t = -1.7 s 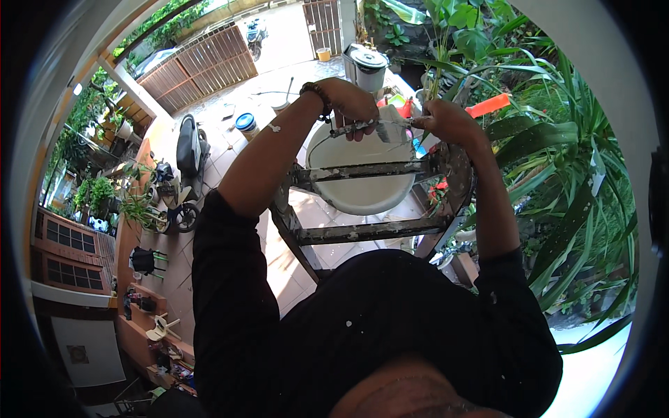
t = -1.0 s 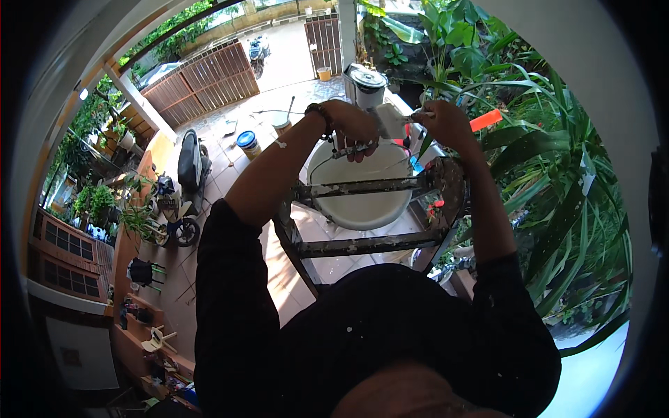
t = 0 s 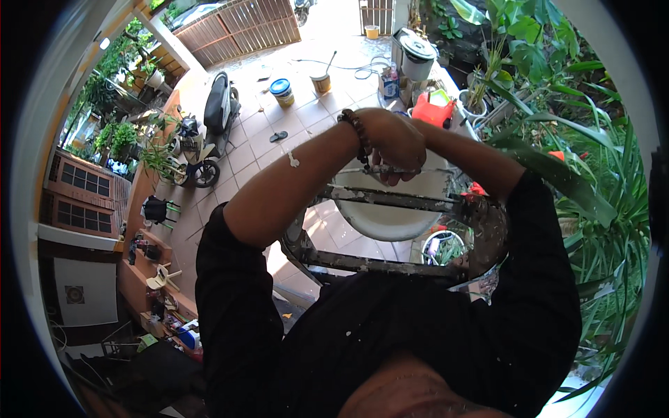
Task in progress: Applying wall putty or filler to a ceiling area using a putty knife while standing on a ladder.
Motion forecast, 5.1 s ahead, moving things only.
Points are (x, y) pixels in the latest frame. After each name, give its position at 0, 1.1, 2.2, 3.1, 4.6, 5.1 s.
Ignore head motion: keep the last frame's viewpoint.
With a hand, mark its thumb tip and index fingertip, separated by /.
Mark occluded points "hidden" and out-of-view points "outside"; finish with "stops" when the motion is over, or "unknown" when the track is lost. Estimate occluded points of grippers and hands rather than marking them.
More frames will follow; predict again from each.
left hand: (407, 169)/(399, 177) (411, 186)/(395, 180) (404, 174)/(402, 180) (404, 177)/(401, 180) (399, 172)/(399, 174) (394, 172)/(403, 169)
right hand: (380, 127)/(375, 122) (380, 130)/(375, 125) (389, 153)/(388, 146) (501, 44)/(504, 39) unknown

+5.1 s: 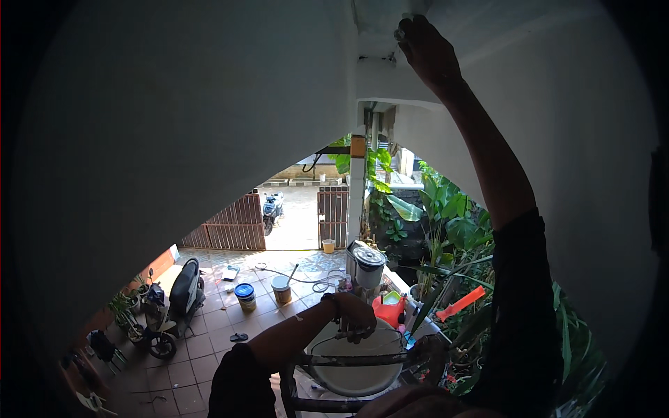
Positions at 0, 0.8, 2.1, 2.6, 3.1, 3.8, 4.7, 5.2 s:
wide paint brush: (401, 32) (405, 4) hidden outside outside outside outside outside
right hand: (401, 38)/(405, 28) (410, 10)/(416, 1) outside outside outside outside outside outside

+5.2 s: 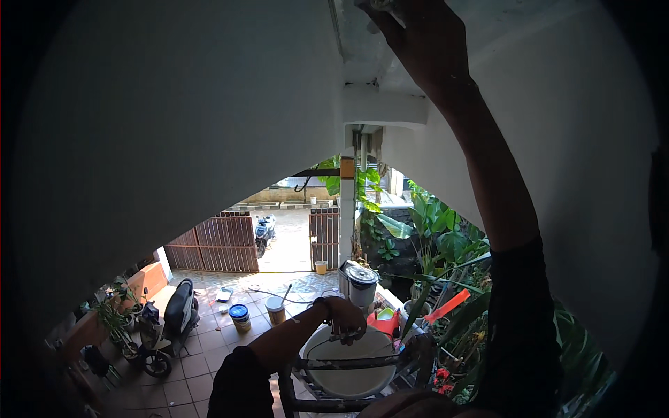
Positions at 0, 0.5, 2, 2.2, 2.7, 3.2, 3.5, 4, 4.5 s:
wide paint brush: (376, 5) (373, 105) (368, 78) (368, 74) (370, 88) (405, 55) (409, 53) (382, 92) (362, 70)
right hand: (381, 11)/outside (375, 110)/(377, 103) (368, 81)/(368, 75) (366, 80)/(369, 72) (370, 92)/(374, 86) (389, 49)/(398, 44) (410, 56)/(418, 50) (389, 96)/(395, 93) (361, 80)/(368, 78)

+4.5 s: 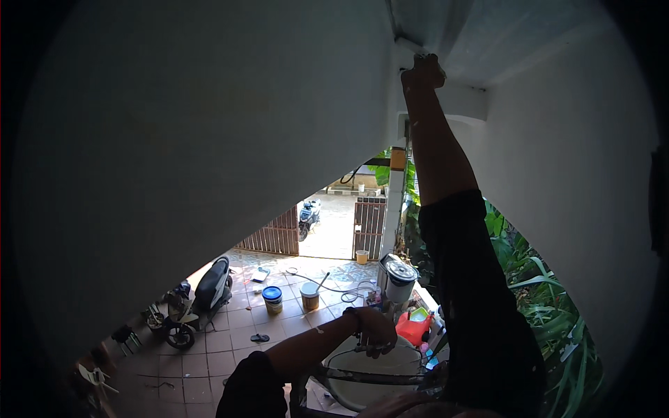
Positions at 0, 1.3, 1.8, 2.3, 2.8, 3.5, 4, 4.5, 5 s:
wide paint brush: (416, 49) (428, 14) (442, 34) (408, 42) outside (434, 12) (421, 53) (412, 45) (473, 3)
right hand: (416, 60)/(423, 59) (423, 25)/(437, 21) (456, 44)/(468, 38) (415, 50)/(422, 48) outside (435, 20)/(439, 9) (430, 65)/(431, 59) (423, 49)/(426, 46) (503, 13)/(486, 1)

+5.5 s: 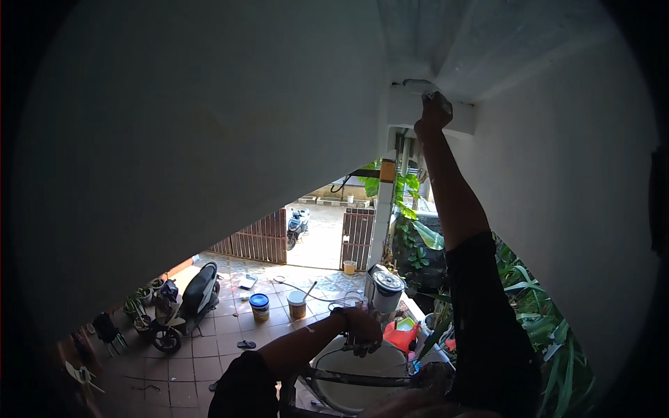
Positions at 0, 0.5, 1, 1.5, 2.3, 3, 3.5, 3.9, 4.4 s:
wide paint brush: (423, 90) (418, 62) (498, 111) (458, 270) (450, 277) (454, 277) (445, 282) (436, 280) (431, 292)
left hand: (368, 351)/(369, 353) (366, 355)/(370, 354) (374, 344)/(372, 349) (373, 342)/(372, 349) (377, 344)/(374, 352) (376, 344)/(373, 353) (375, 345)/(376, 354) (377, 355)/(376, 363) (385, 372)/(379, 372)
right hand: (437, 90)/(435, 88) (431, 63)/(432, 63) (529, 143)/(516, 132) (461, 294)/(463, 290) (454, 299)/(461, 297) (457, 300)/(467, 297) (451, 301)/(459, 297) (434, 305)/(444, 300) (432, 305)/(438, 301)

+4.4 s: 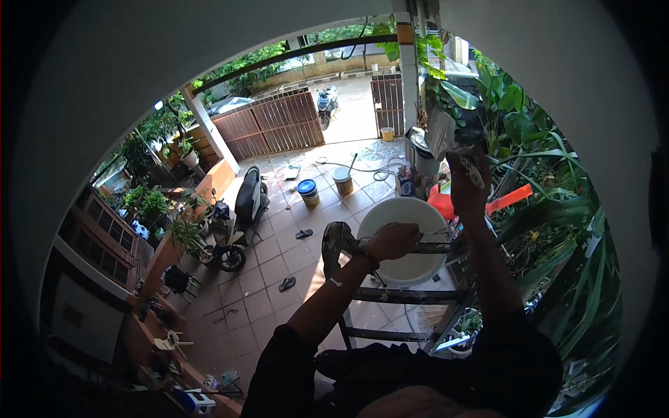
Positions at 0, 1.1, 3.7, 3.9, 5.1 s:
wide paint brush: (447, 143) (410, 183) (391, 216) (393, 226) (439, 69)
left hand: (418, 236)/(413, 237) (412, 256)/(409, 247) (410, 260)/(407, 257) (408, 260)/(406, 257) (405, 257)/(406, 251)
right hand: (450, 157)/(456, 154) (422, 176)/(425, 173) (396, 221)/(394, 216) (397, 228)/(395, 224) (465, 86)/(460, 74)

